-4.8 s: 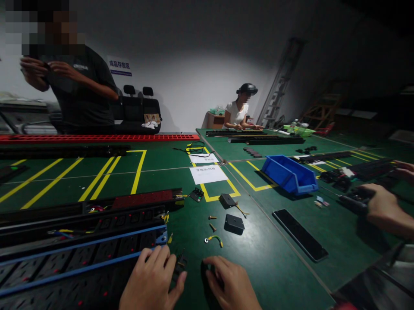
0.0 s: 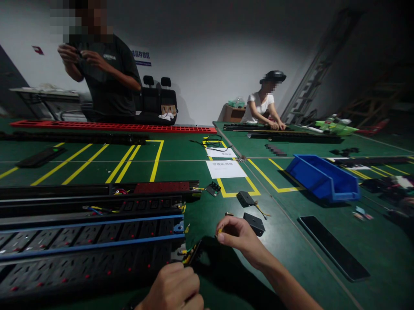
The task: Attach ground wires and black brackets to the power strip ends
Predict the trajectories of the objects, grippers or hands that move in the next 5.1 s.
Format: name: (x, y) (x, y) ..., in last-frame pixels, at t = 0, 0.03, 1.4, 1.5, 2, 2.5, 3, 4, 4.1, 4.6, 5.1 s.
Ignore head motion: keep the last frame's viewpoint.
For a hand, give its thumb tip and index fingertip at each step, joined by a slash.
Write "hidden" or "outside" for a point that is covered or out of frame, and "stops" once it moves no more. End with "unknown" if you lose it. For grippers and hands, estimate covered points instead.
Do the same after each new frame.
yellow-green ground wire: (221, 231) (220, 231) (190, 239) (190, 239) (209, 272) (214, 270) (215, 260) (216, 244) (217, 244) (216, 256) (216, 254)
brass screw: hidden hidden hidden hidden hidden (211, 250) (207, 248) (199, 245) (200, 243) (202, 253) (210, 279)
left hand: (205, 292)/outside (205, 292)/outside (190, 256)/(201, 254) (191, 254)/(201, 252) (198, 263)/(204, 263) (203, 266)/(204, 272) (202, 263)/(207, 266) (194, 249)/(196, 245) (193, 248)/(195, 247) (198, 255)/(194, 255) (206, 278)/(207, 275)
right hand: (216, 240)/(219, 234) (215, 243)/(218, 235) (221, 237)/(214, 231) (222, 239)/(212, 234) (221, 236)/(211, 228) (214, 246)/(209, 231) (206, 262)/(205, 249) (207, 254)/(204, 252) (209, 255)/(205, 253) (211, 272)/(208, 269) (207, 270)/(205, 270)

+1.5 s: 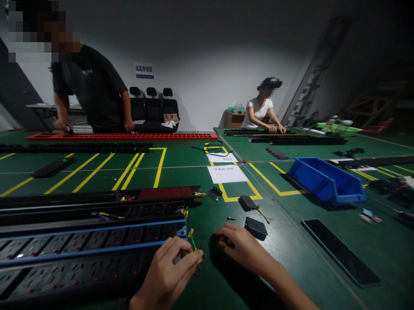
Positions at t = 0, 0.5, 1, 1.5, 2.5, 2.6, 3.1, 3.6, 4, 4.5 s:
yellow-green ground wire: (193, 241) (211, 273) (217, 272) (217, 263) (218, 247) (219, 247) (218, 258) (218, 256) (208, 261) (188, 236)
brass screw: hidden hidden (213, 252) (209, 251) (202, 248) (202, 245) (204, 255) (212, 279) (204, 279) hidden
left hand: (194, 256)/(203, 254) (200, 264)/(206, 265) (206, 268)/(206, 274) (205, 265)/(210, 268) (197, 251)/(198, 248) (196, 251)/(197, 250) (200, 257)/(196, 257) (207, 279)/(209, 276) (203, 269)/(200, 272) (183, 234)/(186, 237)
right hand: (225, 244)/(215, 239) (223, 239)/(213, 231) (216, 248)/(211, 234) (208, 264)/(207, 252) (209, 256)/(206, 255) (211, 257)/(208, 256) (213, 274)/(211, 272) (209, 272)/(208, 273) (210, 269)/(202, 257) (216, 230)/(211, 234)

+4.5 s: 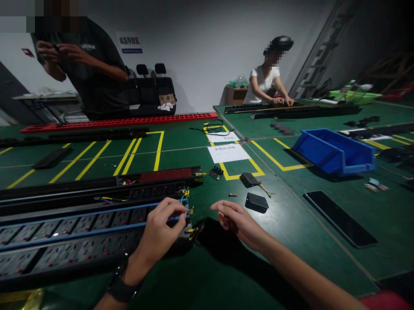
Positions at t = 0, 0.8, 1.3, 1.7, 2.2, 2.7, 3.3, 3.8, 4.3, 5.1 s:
left hand: (183, 212)/(186, 214) (187, 208)/(192, 210) (190, 202)/(193, 202) (188, 204)/(192, 205) (187, 208)/(191, 208) (183, 208)/(188, 209) (188, 206)/(193, 206) (198, 210)/(199, 203) (165, 194)/(194, 194) (162, 199)/(189, 200)
right hand: (216, 207)/(211, 211) (222, 200)/(209, 213) (232, 191)/(215, 202) (234, 190)/(218, 202) (235, 188)/(222, 205) (239, 189)/(224, 206) (234, 189)/(222, 205) (236, 188)/(215, 197) (233, 190)/(223, 194) (231, 195)/(224, 196)

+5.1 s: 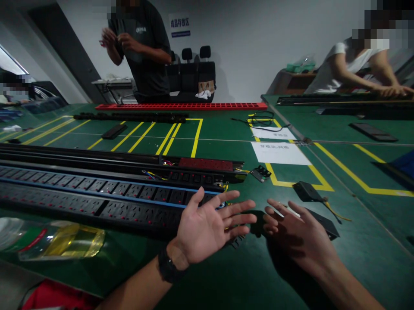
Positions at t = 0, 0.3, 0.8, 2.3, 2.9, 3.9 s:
black plastic bracket: (323, 225) (323, 225) (323, 225) (323, 225) (323, 225) (310, 214)
left hand: (206, 186)/(240, 195) (207, 187)/(240, 196) (208, 188)/(249, 201) (223, 213)/(224, 210) (257, 261)/(251, 263) (251, 252)/(248, 259)
right hand: (284, 201)/(272, 200) (284, 202)/(271, 200) (283, 201)/(270, 201) (273, 203)/(263, 203) (260, 210)/(251, 213) (310, 207)/(318, 211)

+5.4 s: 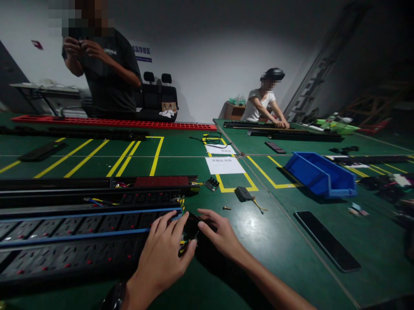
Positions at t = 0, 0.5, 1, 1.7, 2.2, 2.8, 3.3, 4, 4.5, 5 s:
brass screw: (227, 208) (227, 208) (227, 208) (227, 208) (227, 208) hidden hidden (200, 238) (201, 243) (204, 246)
left hand: (191, 239)/(189, 215) (188, 237)/(190, 219) (188, 235)/(189, 220) (190, 240)/(191, 222) (191, 241)/(194, 220) (188, 235)/(191, 219) (187, 234)/(190, 220) (188, 237)/(196, 232) (194, 244)/(200, 247) (195, 249)/(201, 249)
right hand: (199, 223)/(196, 211) (200, 225)/(193, 208) (203, 223)/(189, 223) (209, 214)/(196, 210) (208, 216)/(193, 209) (220, 205)/(211, 203) (229, 210)/(227, 212) (204, 237)/(205, 236) (204, 240)/(203, 238) (220, 207)/(221, 213)

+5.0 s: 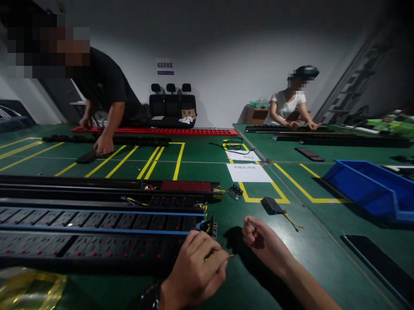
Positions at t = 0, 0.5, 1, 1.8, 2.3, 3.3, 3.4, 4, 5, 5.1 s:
left hand: (222, 258)/(228, 259) (221, 259)/(227, 261) (221, 258)/(228, 259) (222, 260)/(227, 261) (221, 256)/(226, 257) (197, 200)/(198, 202) (197, 200)/(198, 202) (199, 201)/(201, 203) (207, 204)/(205, 204) (207, 203)/(204, 202)
right hand: (247, 216)/(247, 223) (245, 217)/(246, 223) (244, 218)/(245, 224) (244, 220)/(245, 226) (244, 220)/(244, 225) (243, 219)/(242, 225) (243, 220)/(242, 225) (241, 222)/(242, 228) stops

